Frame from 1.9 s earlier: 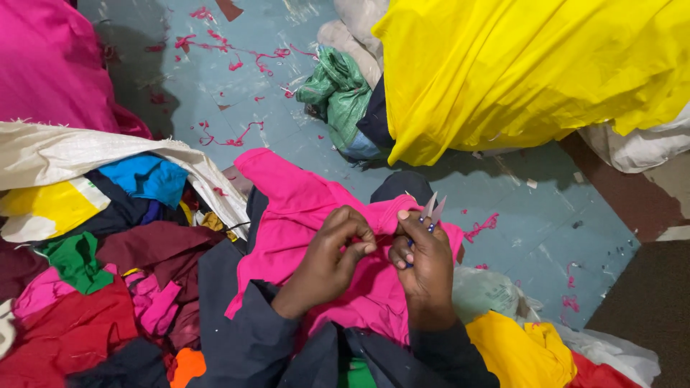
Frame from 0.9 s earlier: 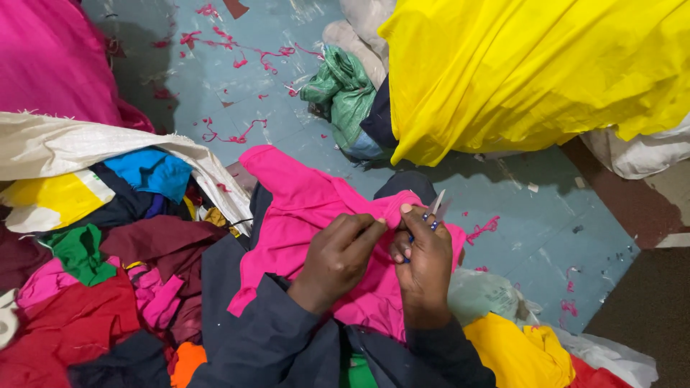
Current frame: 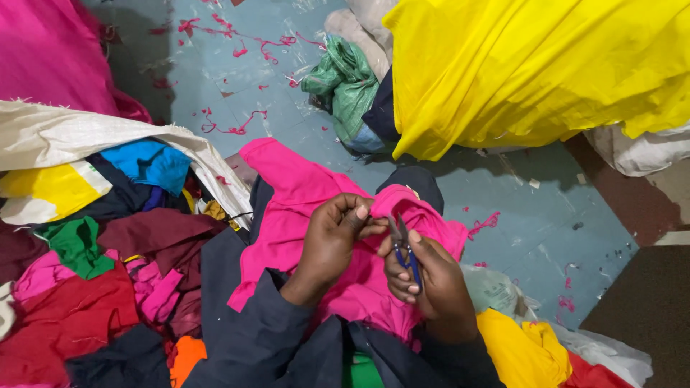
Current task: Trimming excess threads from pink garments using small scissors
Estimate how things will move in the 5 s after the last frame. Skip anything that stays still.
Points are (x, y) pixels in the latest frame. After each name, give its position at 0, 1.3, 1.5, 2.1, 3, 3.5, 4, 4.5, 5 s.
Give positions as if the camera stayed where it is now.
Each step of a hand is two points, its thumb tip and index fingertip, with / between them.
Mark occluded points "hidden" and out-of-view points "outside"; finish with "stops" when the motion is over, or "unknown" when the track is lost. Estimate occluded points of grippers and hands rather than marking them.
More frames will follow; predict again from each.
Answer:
small blue-handled thread scissors: (404, 247) (420, 235) (425, 225) (438, 214) (435, 211) (435, 213) (430, 224) (438, 223) hidden
left hand: (368, 207)/(372, 207) (367, 213)/(373, 215) (385, 224)/(382, 211) (299, 203)/(335, 204) (349, 167)/(347, 182) (400, 206)/(403, 201) (404, 212)/(402, 209) (408, 227)/(405, 219) (397, 223)/(400, 219)
right hand: (412, 231)/(380, 250) (427, 227)/(401, 238) (402, 221)/(401, 219) (417, 211)/(424, 221) (417, 205)/(417, 218) (413, 205)/(417, 209) (402, 219)/(400, 216) (414, 218)/(414, 228) (420, 229)/(403, 238)

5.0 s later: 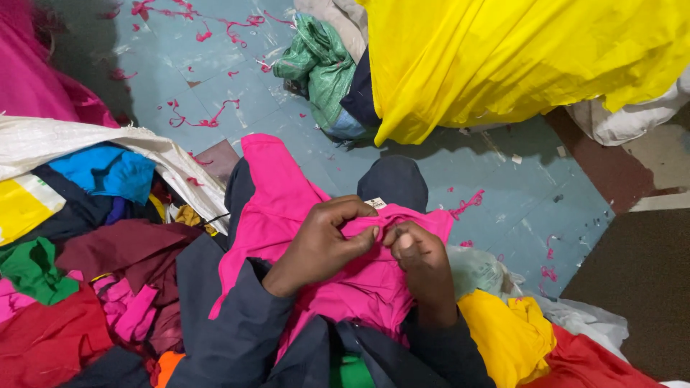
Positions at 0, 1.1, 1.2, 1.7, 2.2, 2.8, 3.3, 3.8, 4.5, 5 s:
pink T-shirt: (329, 237) (334, 237) (333, 237) (319, 250) (287, 247) (309, 256) (324, 241) (336, 250) (330, 255) (315, 262)
small blue-handled thread scissors: hidden (414, 233) (418, 232) (420, 234) (422, 235) hidden hidden (403, 258) (406, 256) (391, 254)
left hand: (377, 230)/(380, 225) (384, 239)/(390, 229) (385, 235)/(386, 228) (384, 242)/(375, 233) (370, 259)/(371, 242) (357, 228)/(361, 217) (378, 241)/(368, 228) (355, 244)/(359, 253) (338, 252)/(340, 264) (364, 263)/(351, 262)
right hand: (402, 232)/(385, 240) (429, 225)/(401, 243) (431, 226)/(404, 244) (413, 226)/(393, 229) (395, 228)/(388, 221) (380, 247)/(378, 255) (384, 241)/(374, 239) (378, 242)/(369, 232) (373, 245)/(370, 223) (361, 241)/(357, 240)

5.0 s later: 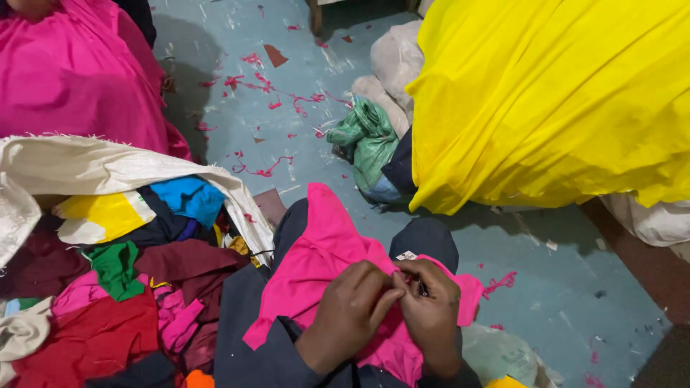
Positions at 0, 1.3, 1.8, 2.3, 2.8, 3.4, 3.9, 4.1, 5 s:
pink T-shirt: (356, 282) (362, 284) (366, 281) (367, 282) (366, 276) (363, 275) (385, 292) stops
small blue-handled thread scissors: (422, 288) (440, 280) (434, 290) (437, 296) (407, 320) (417, 310) (409, 310) (409, 307) (463, 297)
left hand: (399, 286)/(387, 285) (387, 300)/(402, 275) (399, 284)/(410, 261) (401, 281)/(403, 284) (389, 275)/(389, 275) (390, 287)/(393, 290) (346, 245)/(346, 250) (348, 245)/(349, 218) (352, 259)/(355, 235)
right hand: (396, 272)/(393, 271) (428, 259)/(415, 255) (412, 276)/(408, 271) (416, 275)/(409, 282) (418, 301)/(392, 328) (425, 300)/(410, 330) (387, 304)/(388, 299) (389, 298)/(386, 291) (443, 283)/(444, 282)

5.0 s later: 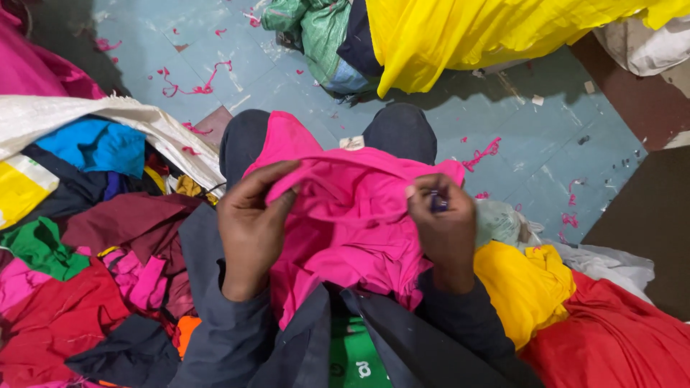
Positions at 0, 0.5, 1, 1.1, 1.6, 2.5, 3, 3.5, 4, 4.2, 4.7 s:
pink T-shirt: (345, 221) (347, 219) (357, 218) (367, 217) (359, 218) (363, 215) (360, 227) (334, 225) (345, 222) (336, 219) (349, 221)
small blue-handled thread scissors: (437, 200) (477, 210) (489, 203) (510, 194) (531, 193) (415, 275) (476, 253) (535, 231) hidden hidden hidden
left hand: (294, 191)/(289, 161) (254, 178)/(246, 184) (245, 166)/(239, 160) (247, 156)/(244, 156) (242, 156)/(237, 160) (308, 200)/(311, 196) (310, 201)/(307, 202) (315, 219)/(312, 201) (300, 221)/(300, 212) (301, 227)/(298, 218) (305, 216)/(300, 206)
right hand: (412, 190)/(413, 188) (464, 198)/(450, 195) (468, 196)/(474, 204) (488, 184)/(488, 199) (518, 179)/(501, 175) (396, 265)/(404, 271) (463, 244)/(457, 235) (529, 212)/(518, 208) (320, 194)/(309, 182) (338, 202)/(326, 192) (439, 270)/(435, 253)

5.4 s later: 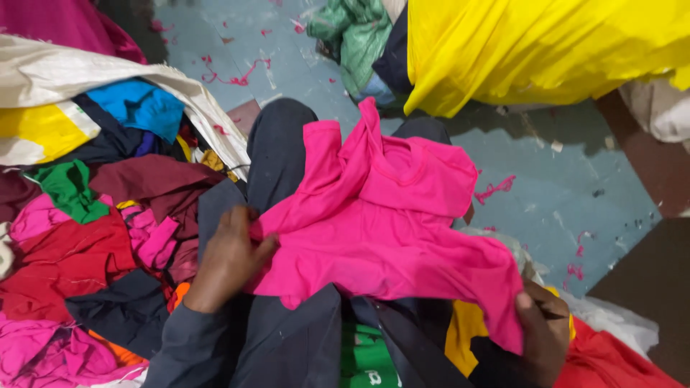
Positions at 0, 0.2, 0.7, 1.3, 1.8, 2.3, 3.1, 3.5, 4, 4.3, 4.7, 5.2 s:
pink T-shirt: (377, 226) (370, 224) (421, 188) (404, 54) (360, 190) (367, 184) (364, 186) (367, 186) (350, 189) (354, 189) (353, 190) (366, 190)
small blue-handled thread scissors: hidden hidden (622, 224) outside (488, 259) (521, 274) (499, 295) (503, 293) (493, 292) (494, 299) (489, 304) (474, 281)
left hand: (274, 238)/(256, 220) (261, 253)/(257, 258) (226, 119)/(233, 114) outside (239, 201)/(244, 196) unknown
right hand: (520, 298)/(509, 291) (517, 274)/(504, 264) (555, 237)/(580, 211) (672, 128)/(687, 130) (473, 247)/(477, 239) (496, 261)/(500, 240) (472, 286)/(477, 278) (472, 278)/(477, 274) (463, 277)/(468, 276) (465, 279)/(470, 281) (463, 289)/(460, 287) (473, 276)/(459, 277)

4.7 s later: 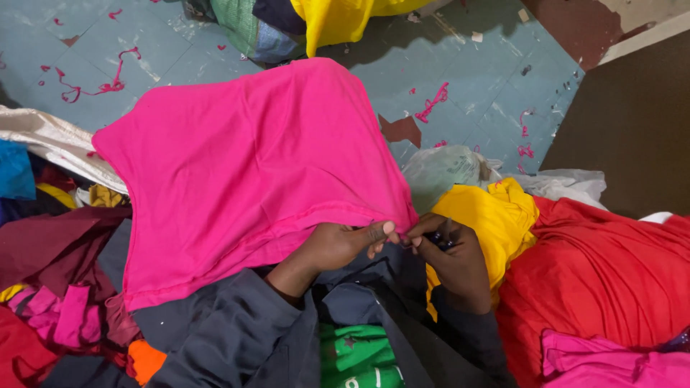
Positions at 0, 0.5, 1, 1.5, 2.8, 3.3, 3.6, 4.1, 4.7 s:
pink T-shirt: (257, 178) (261, 179) (262, 182) (251, 180) (244, 184) (233, 187) stops
small blue-handled thread scissors: (441, 240) (416, 227) (404, 226) (392, 227) hidden (390, 236) (389, 237) (374, 236) (370, 230)
left hand: (391, 227)/(384, 249) (392, 234)/(376, 252) (389, 233)/(376, 257) (385, 234)/(380, 252) (358, 239)/(359, 247) (353, 239)/(347, 258) (342, 244)/(335, 265) (354, 243)/(343, 263) (359, 245)/(347, 265)
right hand: (412, 235)/(409, 234) (413, 224)/(401, 228) (399, 234)/(400, 231) (384, 231)/(392, 233) (416, 236)/(399, 239) (383, 243)/(382, 237) (379, 243)/(380, 241) (365, 243)/(374, 246) (360, 236)/(373, 245)

